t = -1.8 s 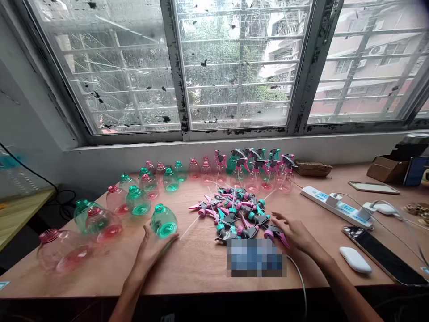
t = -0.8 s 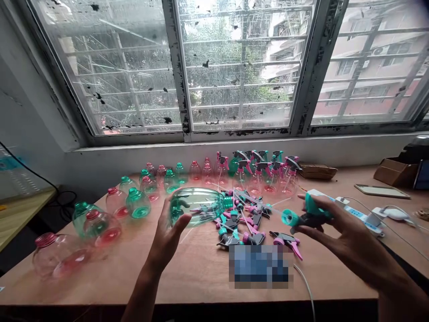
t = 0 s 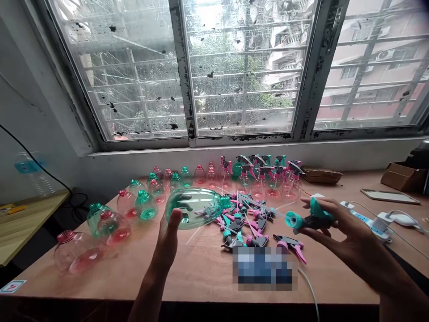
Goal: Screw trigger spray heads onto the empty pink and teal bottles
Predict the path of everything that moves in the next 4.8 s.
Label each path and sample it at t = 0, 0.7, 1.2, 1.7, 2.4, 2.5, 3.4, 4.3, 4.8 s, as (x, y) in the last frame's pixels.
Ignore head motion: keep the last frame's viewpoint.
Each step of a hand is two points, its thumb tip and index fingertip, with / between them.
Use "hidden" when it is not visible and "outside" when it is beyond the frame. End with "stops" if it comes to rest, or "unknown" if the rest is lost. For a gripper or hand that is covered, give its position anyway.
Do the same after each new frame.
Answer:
teal translucent bottle: (194, 208) (237, 231) (229, 223) (227, 226) (230, 224) (230, 225) (225, 223) (227, 217) (227, 217)
teal and grey trigger spray head: (312, 218) (294, 225) (297, 248) (302, 249) (303, 245) (306, 249) (304, 258) stops
left hand: (177, 206)/(187, 196) (231, 258)/(206, 198) (231, 250)/(206, 196) (231, 248)/(211, 197) (226, 247)/(205, 199) (231, 253)/(204, 197) (222, 243)/(199, 196) (224, 240)/(203, 196) (222, 246)/(205, 207)
right hand: (300, 230)/(299, 207) (279, 231)/(264, 218) (264, 243)/(264, 229) (261, 242)/(263, 229) (259, 245)/(264, 230) (261, 246)/(267, 230) (257, 245)/(263, 233) (255, 245)/(262, 231) (258, 244)/(266, 231)

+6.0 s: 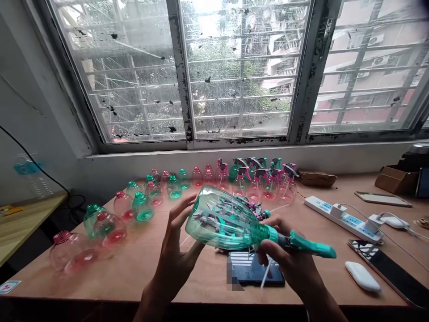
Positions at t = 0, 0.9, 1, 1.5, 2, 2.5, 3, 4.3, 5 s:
teal translucent bottle: (225, 220) (223, 220) (217, 225) (210, 234) (209, 240) (218, 235) (221, 233) (218, 230) (219, 229)
teal and grey trigger spray head: (300, 243) (296, 242) (290, 263) (286, 259) (280, 252) (286, 245) (296, 249) (288, 245) (285, 236)
left hand: (212, 237)/(197, 208) (210, 250)/(196, 205) (196, 256)/(191, 199) (202, 261)/(188, 198) (208, 277)/(188, 202) (217, 267)/(195, 202) (215, 258)/(196, 200) (220, 257)/(192, 197) (210, 245)/(188, 202)
right hand: (255, 240)/(259, 233) (254, 239)/(258, 231) (246, 247)/(254, 232) (243, 252)/(250, 237) (240, 252)/(247, 238) (246, 244)/(252, 233) (252, 242)/(257, 233) (248, 240)/(254, 231) (250, 236)/(253, 232)

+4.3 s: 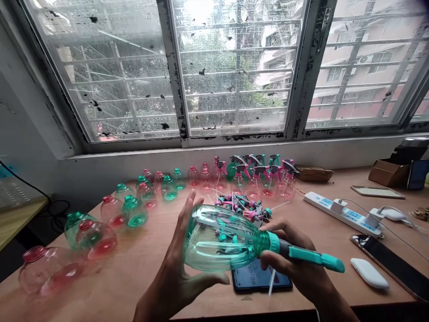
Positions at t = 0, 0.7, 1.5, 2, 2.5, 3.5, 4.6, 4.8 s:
teal and grey trigger spray head: (305, 254) (301, 244) (297, 242) (295, 247) (298, 240) (305, 250) (300, 245) (301, 239)
left hand: (225, 270)/(191, 202) (213, 257)/(186, 208) (214, 258)/(187, 204) (221, 265)/(189, 201) (219, 256)/(193, 203) (224, 264)/(197, 202) (224, 266)/(194, 201) (213, 251)/(191, 208)

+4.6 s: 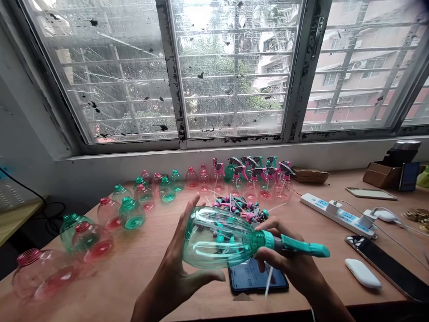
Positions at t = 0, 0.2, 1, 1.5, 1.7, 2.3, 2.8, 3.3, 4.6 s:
teal and grey trigger spray head: (295, 246) (296, 240) (297, 240) (294, 240) (296, 249) (297, 243) (310, 253) (299, 247) (303, 244)
left hand: (221, 267)/(192, 203) (211, 252)/(189, 210) (213, 256)/(190, 208) (212, 254)/(185, 208) (220, 267)/(191, 204) (211, 251)/(189, 209) (218, 256)/(193, 206) (209, 250)/(187, 207) (210, 251)/(191, 210)

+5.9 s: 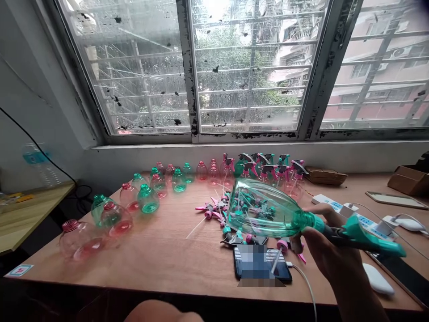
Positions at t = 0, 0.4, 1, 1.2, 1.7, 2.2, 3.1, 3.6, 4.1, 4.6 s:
teal translucent bottle: (264, 210) (259, 220) (234, 219) (241, 221) (240, 213) (245, 211) (244, 212) (235, 216) (223, 237) (233, 173)
teal and grey trigger spray head: (355, 236) (356, 245) (312, 246) (320, 234) (314, 230) (318, 230) (305, 222) (283, 217) (285, 236) (257, 169)
right hand: (300, 225)/(302, 218) (300, 235)/(300, 224) (264, 238)/(272, 225) (277, 231)/(275, 225) (272, 228)/(271, 225) (280, 226)/(278, 222) (279, 222)/(274, 227) (267, 210)/(281, 256) (260, 232)/(256, 238) (243, 172)/(254, 177)

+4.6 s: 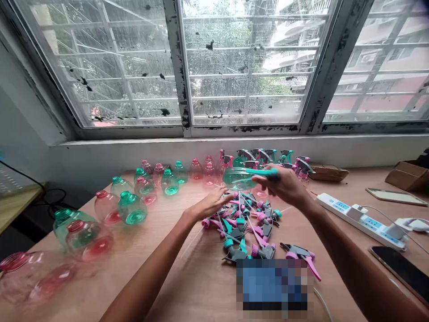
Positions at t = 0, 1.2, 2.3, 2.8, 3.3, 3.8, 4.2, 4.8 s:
teal translucent bottle: (237, 178) (231, 192) stops
teal and grey trigger spray head: (267, 174) (228, 166) stops
pink translucent bottle: (89, 242) (89, 242) hidden (226, 253) (218, 257) (232, 244) (238, 244) (235, 239)
pink and grey trigger spray head: (300, 256) (300, 256) (322, 247) outside (406, 289) (331, 297) (356, 304) (345, 299)
left hand: (233, 199)/(232, 192) (110, 224)/(100, 215) unknown
right hand: (250, 177)/(262, 182) (244, 179)/(245, 191) (316, 248)/(309, 241) outside unknown

